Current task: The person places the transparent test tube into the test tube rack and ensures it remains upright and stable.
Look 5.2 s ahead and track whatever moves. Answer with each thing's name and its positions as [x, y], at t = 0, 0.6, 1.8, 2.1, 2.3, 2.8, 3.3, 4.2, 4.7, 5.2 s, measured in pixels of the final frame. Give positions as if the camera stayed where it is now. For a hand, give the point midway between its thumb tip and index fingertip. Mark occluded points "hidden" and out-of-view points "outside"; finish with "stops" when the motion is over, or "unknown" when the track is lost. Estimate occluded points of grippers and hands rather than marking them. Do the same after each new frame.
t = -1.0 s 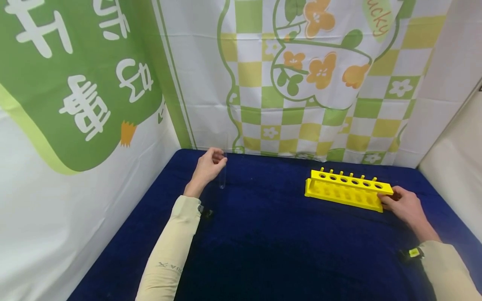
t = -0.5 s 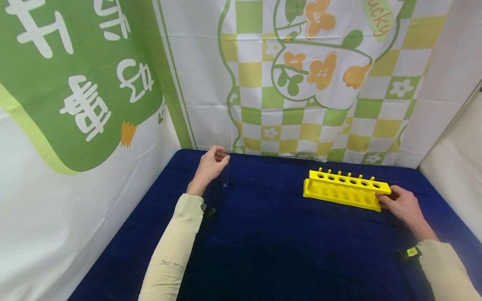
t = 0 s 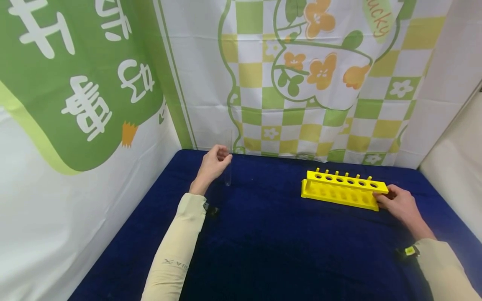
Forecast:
transparent test tube: [229, 158] [230, 158] [233, 155] [234, 155] [234, 155] [236, 155] [237, 155] [241, 154] stops
yellow test tube rack: [343, 191] [341, 190] [336, 188] [334, 188] [333, 188] [332, 188] [331, 187] [327, 187] [326, 187] [323, 186]
left hand: [224, 153] [224, 153] [228, 151] [229, 150] [229, 151] [231, 150] [232, 151] [235, 150] stops
right hand: [365, 193] [362, 192] [357, 191] [356, 190] [355, 190] [353, 190] [353, 190] [349, 189] [348, 190] [345, 189]

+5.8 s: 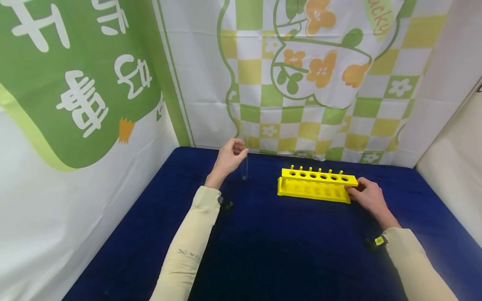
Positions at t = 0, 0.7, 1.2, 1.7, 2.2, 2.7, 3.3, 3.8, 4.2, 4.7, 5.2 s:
transparent test tube: [245, 150] [248, 150] [251, 149] [251, 149] [254, 149] [256, 148] [256, 147] [256, 145] stops
yellow test tube rack: [317, 185] [315, 184] [312, 183] [311, 182] [309, 182] [306, 181] [305, 182] [303, 182] stops
left hand: [240, 147] [243, 146] [245, 146] [246, 145] [248, 145] [251, 144] [251, 144] [250, 143] stops
right hand: [340, 186] [338, 186] [335, 185] [334, 185] [331, 184] [328, 184] [327, 184] [326, 183] stops

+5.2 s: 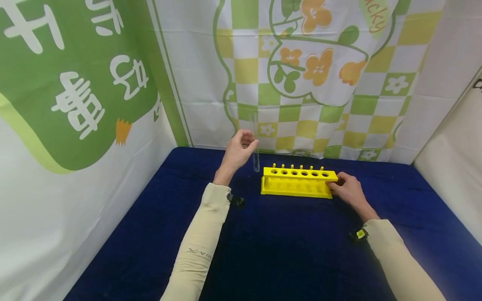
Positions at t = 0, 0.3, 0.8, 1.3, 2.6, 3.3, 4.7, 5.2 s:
transparent test tube: [255, 142] [255, 141] [255, 140] [257, 140] [264, 142] [267, 143] [271, 148] [272, 150]
left hand: [249, 138] [249, 138] [249, 137] [251, 136] [258, 140] [261, 141] [265, 145] [266, 147]

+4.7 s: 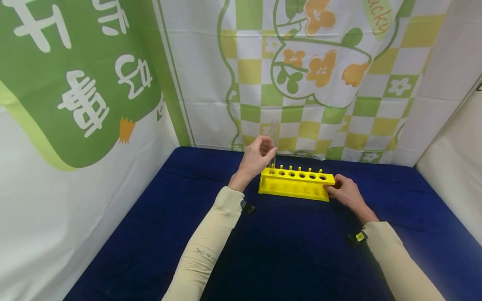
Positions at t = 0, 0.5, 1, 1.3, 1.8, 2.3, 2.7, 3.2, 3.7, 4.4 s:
transparent test tube: [273, 149] [274, 151] [275, 152] [276, 153] [276, 154] [275, 155] stops
left hand: [268, 146] [268, 148] [269, 149] [270, 151] [270, 153] [269, 154] [268, 155] stops

